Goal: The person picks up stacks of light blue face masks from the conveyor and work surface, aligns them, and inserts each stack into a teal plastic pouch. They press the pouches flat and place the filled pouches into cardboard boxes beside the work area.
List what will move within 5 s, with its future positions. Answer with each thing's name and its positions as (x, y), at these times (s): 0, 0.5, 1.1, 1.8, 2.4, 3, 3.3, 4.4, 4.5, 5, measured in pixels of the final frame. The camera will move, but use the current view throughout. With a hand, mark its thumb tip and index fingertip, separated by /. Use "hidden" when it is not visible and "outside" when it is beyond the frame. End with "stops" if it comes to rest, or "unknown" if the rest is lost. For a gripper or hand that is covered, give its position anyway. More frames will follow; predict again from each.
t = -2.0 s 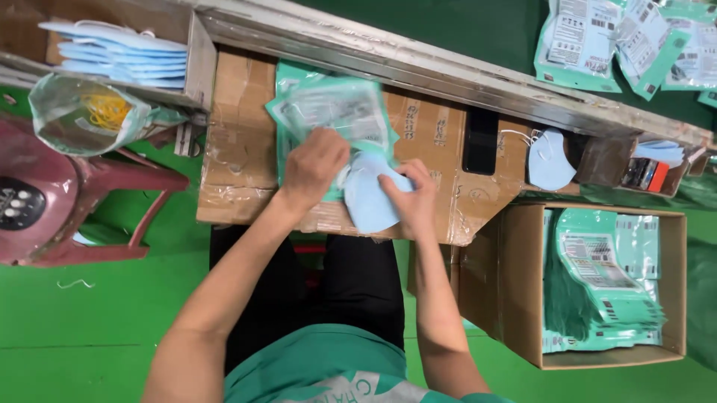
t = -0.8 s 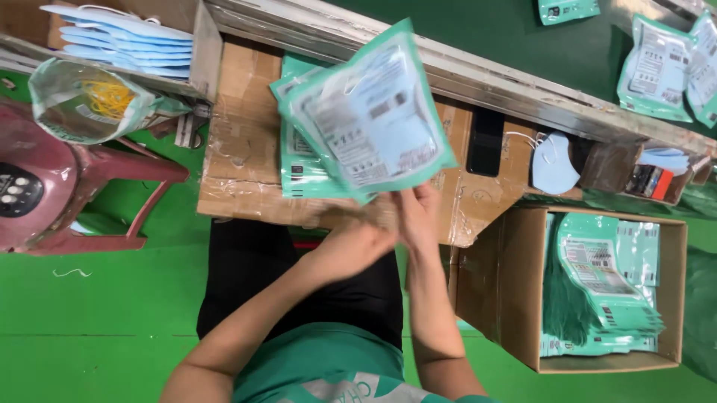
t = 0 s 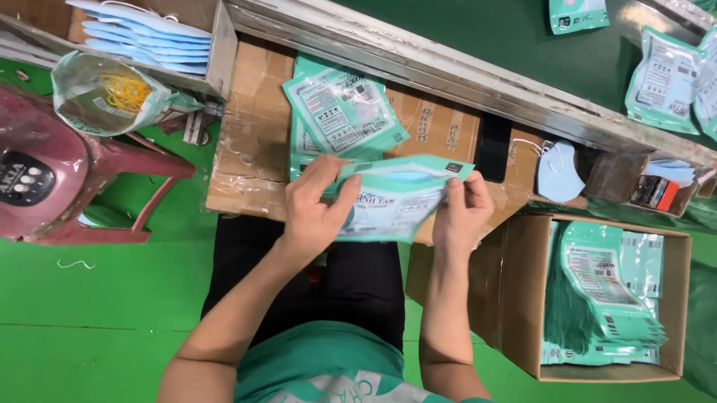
teal plastic pouch: (392, 199) (385, 217) (363, 200) (369, 205) (358, 152) (613, 76) hidden hidden hidden hidden
stack of light blue masks: (392, 206) (385, 221) (365, 203) (371, 211) (356, 160) (613, 79) hidden hidden hidden hidden
stack of light blue masks: hidden hidden hidden hidden hidden hidden (469, 145) (450, 195) (449, 191) (451, 187)
left hand: (353, 177)/(347, 168) (361, 182)/(358, 176) (358, 183)/(353, 176) (375, 191)/(369, 185) (341, 124)/(338, 118) outside (455, 161)/(468, 152) (429, 213)/(432, 144) (428, 214)/(430, 149) (392, 165)/(397, 144)
right hand: (452, 178)/(451, 177) (437, 185)/(436, 184) (396, 203)/(403, 197) (386, 199)/(391, 195) (423, 188)/(428, 173) (481, 155)/(479, 140) (462, 179)/(511, 146) (432, 208)/(488, 173) (428, 204)/(482, 170) (460, 200)/(469, 188)

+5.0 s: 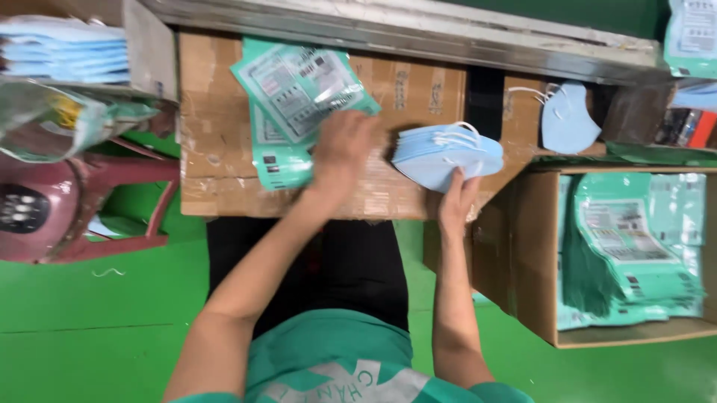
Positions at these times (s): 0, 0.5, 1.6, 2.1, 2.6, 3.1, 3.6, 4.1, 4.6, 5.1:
teal plastic pouch: (305, 92) (293, 79) (391, 101) (350, 101) (358, 109) (362, 187) (397, 208) (388, 204) (662, 5) outside
stack of light blue masks: (446, 154) (383, 120) (380, 171) (371, 174) (378, 128) (373, 190) (392, 216) (388, 212) (657, 5) outside
stack of light blue masks: hidden hidden hidden hidden hidden hidden hidden hidden outside (449, 52)
left hand: (372, 143)/(373, 119) (337, 114)/(337, 110) (347, 148)/(323, 122) (362, 161)/(360, 149) (367, 170)/(361, 158) (382, 189)/(384, 155) (357, 171)/(350, 167) (380, 182)/(377, 177) outside (472, 91)/(491, 84)
right hand: (456, 168)/(466, 153) (409, 117)/(407, 96) (404, 153)/(416, 133) (382, 158)/(449, 118) (384, 177)/(379, 167) (396, 189)/(407, 170) (449, 163)/(452, 156) (409, 178)/(410, 172) (583, 83)/(570, 56) (482, 129)/(526, 90)

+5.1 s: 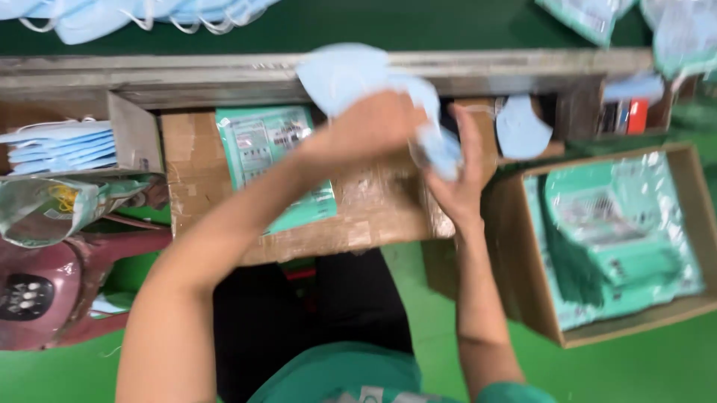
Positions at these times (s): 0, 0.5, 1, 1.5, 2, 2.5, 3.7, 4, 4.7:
teal plastic pouch: (271, 157) (271, 157) (271, 157) (271, 157) (271, 157) (271, 157) (256, 152) (259, 155) (325, 142)
stack of light blue masks: (381, 98) (400, 220) (405, 213) (398, 200) (395, 199) (404, 206) (310, 202) (320, 200) (343, 199)
left hand: (409, 128)/(423, 120) (416, 251)/(432, 238) (399, 238)/(405, 182) (387, 224)/(376, 163) (387, 220)/(360, 156) (394, 220)/(378, 155) (280, 191)/(281, 190) (284, 189)/(286, 183) (309, 218)/(300, 207)
right hand: (426, 159)/(453, 121) (402, 231)/(406, 202) (405, 228)/(408, 205) (384, 225)/(433, 166) (409, 211)/(432, 176) (391, 217)/(435, 164) (337, 190)/(332, 178) (339, 186)/(334, 176) (351, 192)/(358, 177)

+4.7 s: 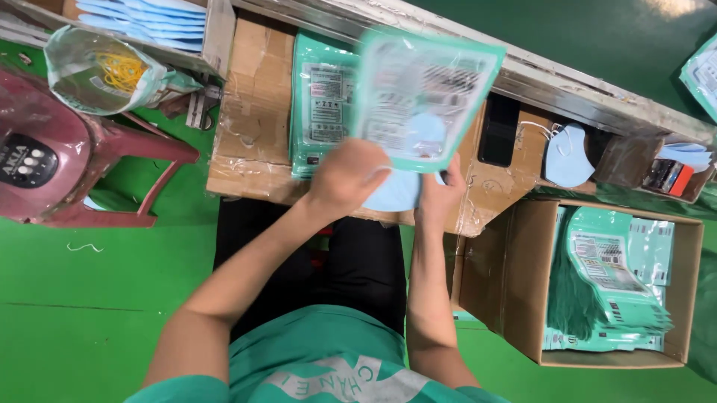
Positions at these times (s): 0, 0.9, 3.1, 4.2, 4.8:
teal plastic pouch: (426, 101) (386, 126) hidden hidden hidden
stack of light blue masks: (406, 166) (389, 130) hidden hidden hidden
stack of light blue masks: hidden hidden hidden (441, 195) (433, 182)
left hand: (385, 171)/(384, 156) (405, 219)/(407, 206) unknown
right hand: (418, 161)/(427, 149) (415, 170)/(417, 164) outside (422, 206)/(458, 172) (454, 186)/(453, 172)

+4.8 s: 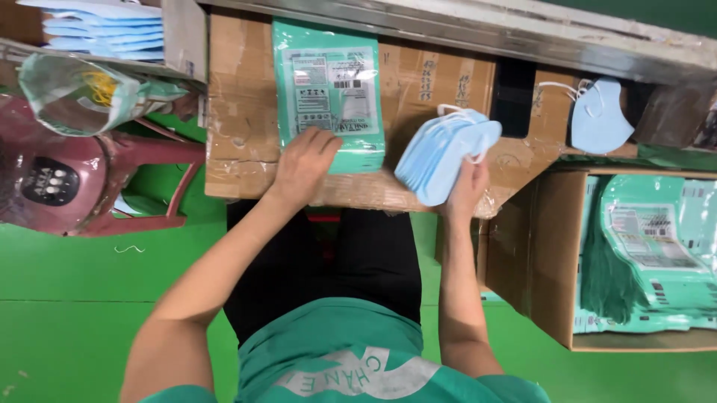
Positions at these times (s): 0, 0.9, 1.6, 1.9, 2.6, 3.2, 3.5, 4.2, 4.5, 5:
teal plastic pouch: (329, 95) (329, 97) (378, 107) (356, 93) (339, 170) (396, 199) (394, 197) (430, 193) (426, 172) hidden
stack of light blue masks: (445, 154) (372, 175) (405, 157) (391, 135) (371, 175) (394, 207) (391, 204) (408, 202) (409, 182) hidden
left hand: (331, 157)/(340, 141) (350, 136)/(352, 131) (381, 173)/(380, 162) (363, 156)/(362, 144) (383, 180)/(383, 148) (366, 172)/(359, 166) (368, 175)/(364, 166) (396, 175)/(397, 164) (407, 149)/(402, 136) outside
right hand: (468, 156)/(467, 141) (386, 160)/(394, 155) (420, 144)/(465, 123) (398, 170)/(393, 159) (406, 183)/(416, 168) (456, 168)/(458, 166) (440, 170)/(440, 167) (438, 178)/(440, 177) (428, 193)/(429, 174) outside

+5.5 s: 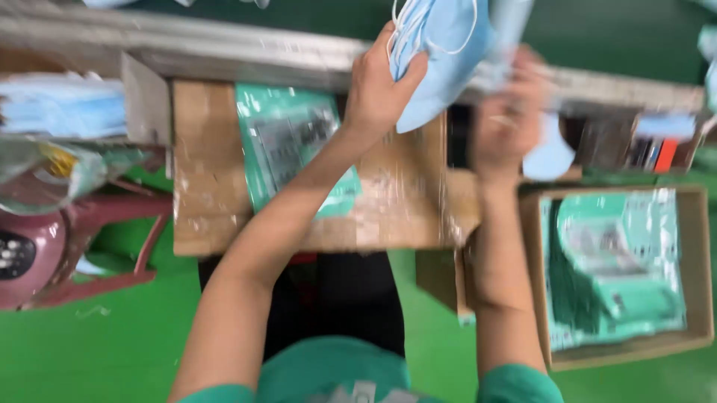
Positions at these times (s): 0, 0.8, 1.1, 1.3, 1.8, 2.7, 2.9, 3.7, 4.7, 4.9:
teal plastic pouch: (291, 146) (291, 146) (291, 146) (291, 146) (291, 146) (291, 146) (289, 152) (353, 175) (372, 147) (370, 203)
stack of light blue masks: (443, 54) (417, 174) (437, 205) (420, 205) (423, 207) (388, 192) (346, 201) (361, 223) (380, 159) (373, 221)
left hand: (419, 57)/(401, 28) (412, 208)/(393, 176) (409, 211)/(407, 171) (405, 219)/(389, 160) (411, 224)/(390, 162) (306, 200)/(311, 192) (317, 205)/(318, 193) (337, 253)/(336, 251) (390, 267)/(387, 250) (379, 313)/(376, 292)
right hand: (500, 91)/(504, 79) (424, 193)/(430, 190) (425, 212)/(484, 173) (405, 215)/(446, 176) (406, 224)/(458, 176) (406, 193)/(406, 174) (366, 192)/(369, 175) (375, 200)/(379, 189) (396, 197)/(391, 180) (393, 217)/(405, 192)

